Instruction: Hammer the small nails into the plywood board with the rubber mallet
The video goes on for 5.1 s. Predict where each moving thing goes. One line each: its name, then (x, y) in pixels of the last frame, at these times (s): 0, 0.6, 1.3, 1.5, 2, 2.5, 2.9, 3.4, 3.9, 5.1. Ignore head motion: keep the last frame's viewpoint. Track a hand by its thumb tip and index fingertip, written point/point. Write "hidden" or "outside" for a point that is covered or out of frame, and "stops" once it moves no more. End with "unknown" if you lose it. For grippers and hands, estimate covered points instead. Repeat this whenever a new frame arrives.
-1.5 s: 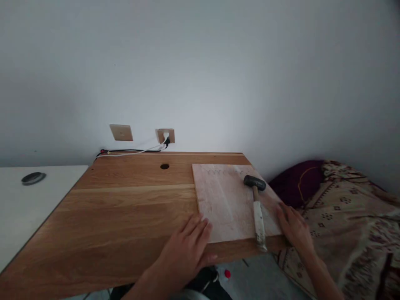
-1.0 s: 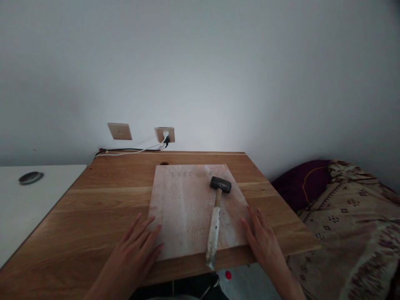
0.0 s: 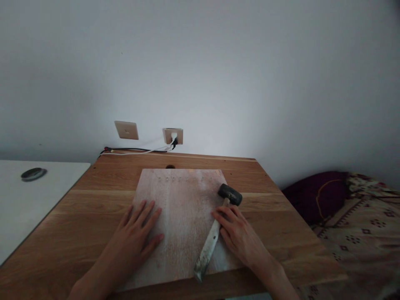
square plywood board: (181, 222) (181, 222) (180, 223) (180, 223) (179, 212) stops
black rubber mallet with white handle: (219, 225) (215, 218) stops
left hand: (159, 233)/(161, 212) (158, 180)/(162, 177) (157, 183)/(159, 181) (157, 180)/(158, 181) (162, 174)/(160, 176) unknown
right hand: (225, 226)/(211, 216) (209, 179)/(209, 176) unknown

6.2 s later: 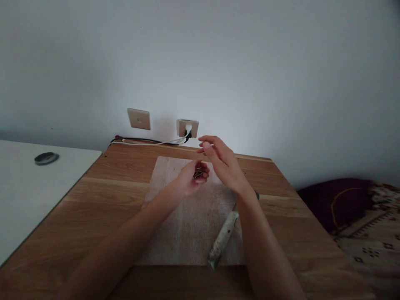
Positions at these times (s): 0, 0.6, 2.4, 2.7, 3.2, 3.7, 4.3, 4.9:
square plywood board: (193, 208) (193, 208) (148, 203) (185, 219) (192, 221) stops
black rubber mallet with white handle: (232, 218) (232, 218) (232, 218) (232, 218) (242, 240) (272, 245) (266, 236) (266, 237)
small metal nail: hidden hidden hidden hidden hidden hidden (224, 207) (228, 180)
left hand: (205, 162)/(205, 166) (196, 194)/(206, 195) (78, 270)/(102, 251) (121, 278)/(136, 258) (196, 204)/(199, 202) (211, 193)/(212, 198) (222, 208)/(222, 207) (224, 181)/(230, 182)
right hand: (204, 144)/(197, 142) (212, 145)/(210, 135) (201, 236)/(200, 219) (243, 244)/(242, 229) (236, 240)/(233, 230) (266, 244)/(250, 232) (259, 242)/(256, 219) (258, 239)/(254, 219)

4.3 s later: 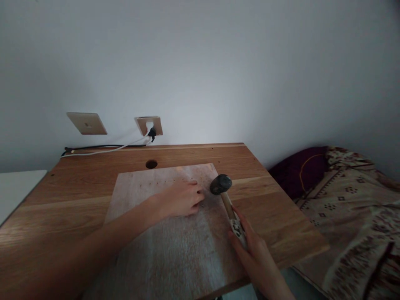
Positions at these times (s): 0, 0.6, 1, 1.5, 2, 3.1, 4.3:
black rubber mallet with white handle: (235, 223) (235, 224) (235, 225) (232, 216) (223, 210) (228, 216) (219, 208)
small metal nail: (199, 203) (202, 173) (202, 175) (203, 174) (201, 174) hidden hidden
left hand: (197, 203)/(197, 203) (198, 175)/(204, 175) (198, 177)/(205, 177) (200, 177)/(208, 169) (197, 178)/(204, 167) (191, 176)/(195, 176) (178, 195)/(182, 191)
right hand: (233, 230)/(230, 206) (231, 227)/(229, 207) (231, 228)/(228, 209) (226, 214)/(222, 199) (217, 208)/(216, 192) (220, 214)/(220, 201) (211, 204)/(211, 194)

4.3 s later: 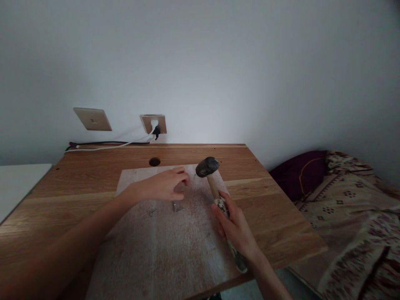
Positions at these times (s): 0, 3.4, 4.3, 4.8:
black rubber mallet with white handle: (221, 207) hidden (212, 204) (213, 204)
left hand: (181, 193)/(185, 189) (183, 177)/(190, 169) (171, 187)/(172, 188) (174, 178)/(177, 182)

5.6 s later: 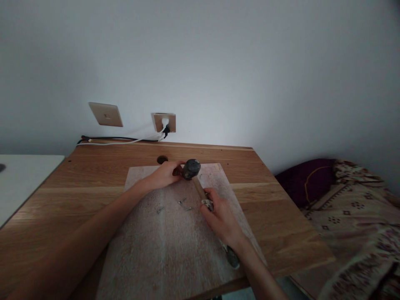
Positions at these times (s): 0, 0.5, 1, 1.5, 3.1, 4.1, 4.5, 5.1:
black rubber mallet with white handle: (209, 207) (213, 204) (215, 204) (214, 204) (200, 206) (210, 203) (208, 203) (194, 206)
small metal nail: hidden (182, 200) (179, 175) (176, 174) (174, 175) hidden hidden hidden
left hand: (182, 178)/(189, 167) (177, 199)/(181, 204) (174, 181)/(180, 180) (174, 177)/(175, 176) (170, 181)/(175, 175) (171, 174)/(173, 174) (168, 177)/(168, 179) (168, 180)/(170, 172)
right hand: (202, 205)/(199, 196) (205, 199)/(205, 193) (208, 200)/(208, 194) (208, 200)/(207, 194) (194, 205)/(191, 196) (204, 198)/(204, 192) (202, 199)/(202, 192) (186, 205)/(184, 195)

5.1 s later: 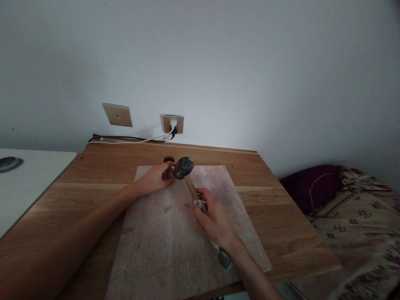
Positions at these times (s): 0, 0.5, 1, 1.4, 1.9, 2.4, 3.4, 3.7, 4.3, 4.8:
black rubber mallet with white handle: (200, 206) (196, 207) (211, 203) (210, 202) (209, 203) (192, 205) (199, 203) (199, 203) (196, 204) (183, 206)
small metal nail: (186, 205) (186, 205) (188, 204) (168, 175) (169, 177) (168, 175) hidden hidden hidden hidden
small metal nail: (167, 208) (167, 208) (167, 208) (167, 208) (167, 208) (167, 208) (169, 201) (157, 173) (161, 178) (159, 177)
left hand: (174, 179)/(176, 172) (173, 181)/(175, 170) (187, 207)/(186, 207) (165, 179)/(164, 182) (168, 178)/(169, 181) (168, 180)/(171, 172) (160, 202)/(165, 203) (156, 176)/(162, 174) (159, 181)/(160, 181) (160, 181)/(167, 174)
right hand: (192, 204)/(190, 195) (191, 207)/(187, 196) (204, 196)/(204, 191) (204, 198)/(204, 191) (202, 199)/(202, 192) (185, 206)/(182, 195) (192, 200)/(190, 193) (192, 200)/(190, 193) (188, 203)/(187, 196) (178, 207)/(174, 197)

